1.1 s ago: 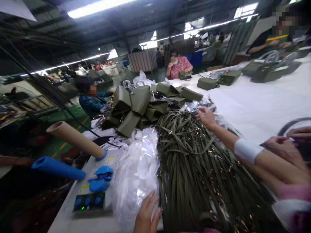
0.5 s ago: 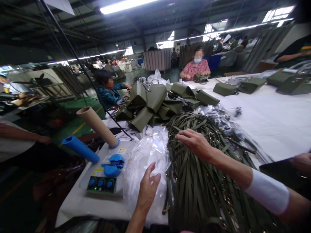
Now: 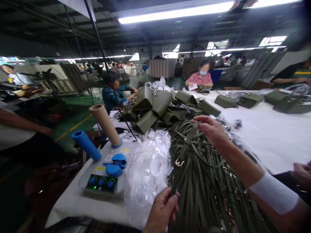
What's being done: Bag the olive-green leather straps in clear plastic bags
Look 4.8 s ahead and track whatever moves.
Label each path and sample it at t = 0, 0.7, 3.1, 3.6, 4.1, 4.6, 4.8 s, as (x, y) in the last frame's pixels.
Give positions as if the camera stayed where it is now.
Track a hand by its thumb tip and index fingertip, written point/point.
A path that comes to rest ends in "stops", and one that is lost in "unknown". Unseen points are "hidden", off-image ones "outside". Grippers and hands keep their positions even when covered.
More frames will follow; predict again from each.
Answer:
olive-green leather strap: (183, 157) (205, 184) (204, 155) (173, 171) (164, 171) (151, 175) (148, 180)
long clear plastic bag: hidden hidden (83, 145) (155, 206) (143, 202) (144, 200) (143, 197)
left hand: (176, 195)/(180, 198) (153, 186)/(154, 182) unknown
right hand: (199, 122)/(199, 118) (206, 147)/(203, 149) (193, 163)/(194, 166) (168, 183)/(171, 185) (160, 188)/(164, 187) (143, 193)/(149, 192) (138, 198)/(148, 195)

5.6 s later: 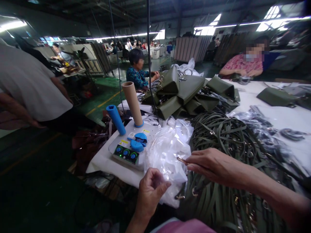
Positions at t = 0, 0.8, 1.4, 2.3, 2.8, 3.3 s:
olive-green leather strap: (184, 161) (175, 176) (171, 182) (168, 186) (172, 176) (177, 167)
long clear plastic bag: (170, 173) (168, 180) (168, 185) (165, 188) (170, 177) (174, 167)
left hand: (169, 182)/(160, 182) (166, 181)/(162, 184) (172, 190)/(167, 178) (162, 182)/(157, 162) unknown
right hand: (188, 171)/(193, 176) (185, 178)/(179, 176) (182, 180)/(179, 182) (170, 190)/(167, 193) unknown

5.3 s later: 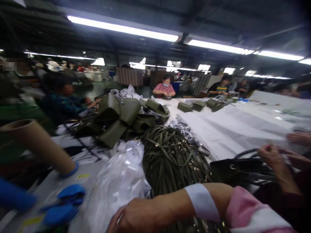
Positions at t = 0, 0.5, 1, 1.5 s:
right hand: outside outside outside outside/(112, 225)

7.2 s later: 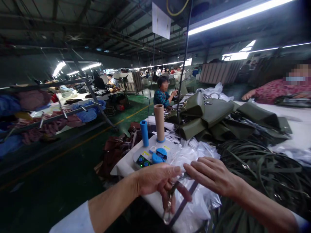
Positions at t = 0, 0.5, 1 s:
olive-green leather strap: (187, 197) (191, 167) (191, 162)
long clear plastic bag: (187, 197) (193, 170) (193, 164)
left hand: (180, 165)/(190, 184) (194, 160)/(198, 163) (196, 164)/(205, 161)
right hand: (193, 177)/(186, 169) (191, 175)/(184, 181) (212, 207)/(204, 187)

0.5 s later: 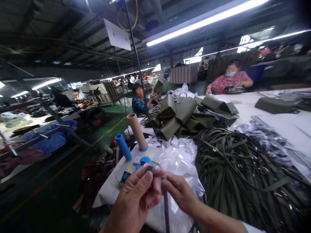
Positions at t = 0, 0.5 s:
olive-green leather strap: (159, 175) (163, 168)
long clear plastic bag: (161, 177) (165, 170)
left hand: (152, 172)/(159, 172) (166, 169)/(173, 163)
right hand: (163, 182)/(161, 190) (187, 205)/(178, 188)

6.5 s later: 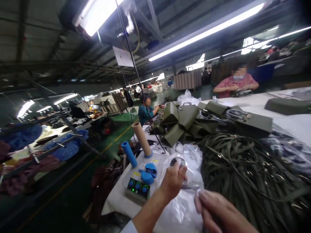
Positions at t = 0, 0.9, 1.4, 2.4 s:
olive-green leather strap: (179, 166) (178, 198) (174, 193) (180, 192)
long clear plastic bag: (181, 170) (179, 198) (175, 193) (181, 192)
left hand: (187, 168)/(187, 175) (181, 199)/(189, 216) (165, 181)/(177, 201) (178, 191)/(185, 198)
right hand: (201, 193)/(199, 211) (184, 184)/(178, 181) (182, 182)/(171, 186) (186, 200)/(179, 188)

